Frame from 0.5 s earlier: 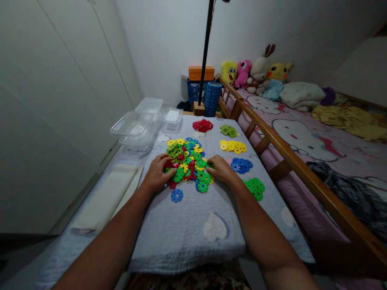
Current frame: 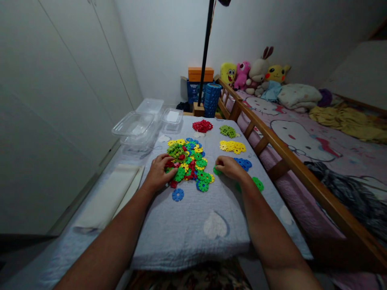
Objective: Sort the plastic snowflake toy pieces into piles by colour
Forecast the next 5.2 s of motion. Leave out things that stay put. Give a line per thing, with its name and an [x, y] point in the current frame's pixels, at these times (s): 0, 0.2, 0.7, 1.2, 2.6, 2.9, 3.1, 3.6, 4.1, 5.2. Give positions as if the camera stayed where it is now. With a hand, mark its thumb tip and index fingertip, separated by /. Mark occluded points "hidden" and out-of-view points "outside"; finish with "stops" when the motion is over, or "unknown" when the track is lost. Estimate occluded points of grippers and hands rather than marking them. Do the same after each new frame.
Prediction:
green snowflake piece: [216, 170] [228, 169] [245, 180] [246, 184] hidden hidden hidden hidden hidden hidden
blue snowflake piece: hidden hidden hidden hidden hidden hidden [196, 142] [190, 142] [199, 151] [227, 156]
right hand: [217, 168]/[216, 168] [229, 167]/[229, 167] [245, 176]/[244, 176] [248, 183]/[246, 184] [190, 170]/[191, 161] [196, 156]/[193, 154] [198, 143]/[197, 141] [188, 145]/[187, 143] [200, 159]/[192, 151] [229, 153]/[228, 153]

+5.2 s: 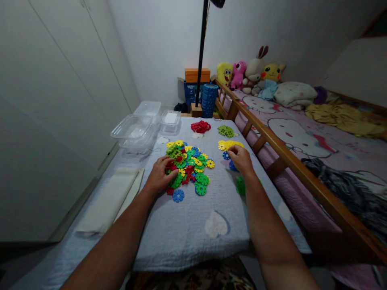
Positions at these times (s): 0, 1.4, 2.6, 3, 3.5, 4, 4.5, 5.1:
yellow snowflake piece: [210, 164] [210, 164] [233, 148] hidden hidden hidden hidden hidden
blue snowflake piece: hidden hidden [210, 163] [210, 163] [210, 163] [218, 158] [231, 159] hidden
right hand: [228, 152]/[227, 153] [209, 167]/[207, 164] [233, 146]/[231, 146] [227, 148]/[225, 147] [210, 167]/[207, 162] [220, 159]/[217, 158] [235, 158]/[232, 157] [218, 162]/[217, 161]

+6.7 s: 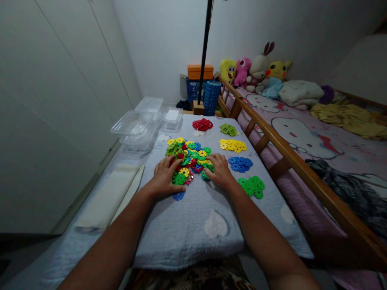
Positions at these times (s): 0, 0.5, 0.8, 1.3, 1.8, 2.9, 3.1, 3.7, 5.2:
green snowflake piece: hidden [211, 166] [213, 166] [233, 163] [246, 180] hidden hidden hidden hidden
green snowflake piece: [205, 175] [205, 175] [205, 175] [205, 175] [205, 175] [206, 172] [205, 174] [211, 168] hidden
left hand: [184, 188]/[183, 160] [185, 180]/[181, 159] [185, 177]/[181, 159] [184, 177]/[181, 159] [184, 177]/[181, 159] [184, 175]/[180, 159] [183, 174]/[180, 160] [181, 172]/[179, 160] [179, 170]/[176, 158]
right hand: [204, 169]/[204, 160] [208, 169]/[208, 167] [210, 167]/[209, 168] [235, 160]/[232, 163] [248, 176]/[244, 177] [205, 178]/[205, 171] [205, 179]/[204, 173] [213, 172]/[210, 165] [238, 170]/[236, 167]

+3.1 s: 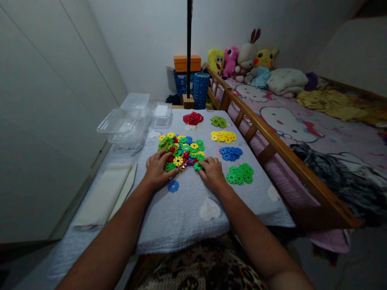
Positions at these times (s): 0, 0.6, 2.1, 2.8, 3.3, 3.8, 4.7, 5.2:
green snowflake piece: [198, 166] [204, 160] hidden hidden hidden hidden hidden hidden
left hand: [177, 168]/[173, 155] [175, 166]/[172, 155] [172, 164]/[168, 153] stops
right hand: [198, 170]/[197, 165] [205, 163]/[202, 157] [229, 159]/[227, 157] [215, 125]/[215, 125] [213, 125]/[214, 125] [219, 124]/[220, 122] [214, 138]/[220, 129] [224, 143]/[231, 131]

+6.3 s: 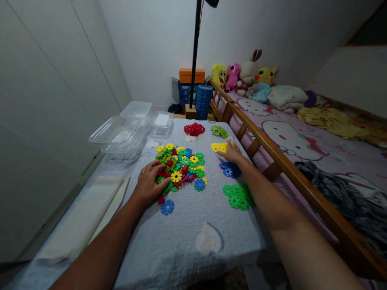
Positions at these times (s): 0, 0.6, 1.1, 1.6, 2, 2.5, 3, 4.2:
pile of green snowflake pieces: [239, 197] [239, 197] [239, 197] [239, 197] [239, 197] [239, 197] [235, 192] [246, 202]
right hand: [217, 152]/[227, 141] [213, 147]/[223, 140] [225, 159]/[231, 148] [221, 167]/[224, 158] [228, 170]/[231, 158] [236, 178]/[238, 165] [230, 192]/[232, 183] [198, 188]/[197, 182]

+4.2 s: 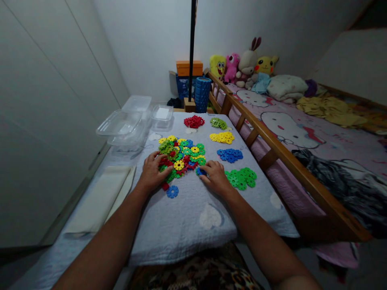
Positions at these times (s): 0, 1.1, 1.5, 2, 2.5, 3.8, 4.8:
blue snowflake piece: [200, 171] [233, 152] hidden hidden hidden hidden hidden
green snowflake piece: hidden [200, 174] [200, 174] [199, 173] [210, 166] hidden hidden
green snowflake piece: hidden [202, 161] [202, 161] [202, 161] [202, 161] [203, 160] [242, 170]
right hand: [199, 175]/[198, 170] [233, 152]/[230, 149] [216, 160]/[213, 159] [199, 177]/[198, 169] [213, 165]/[213, 167] [202, 164]/[202, 160] [244, 168]/[240, 169]

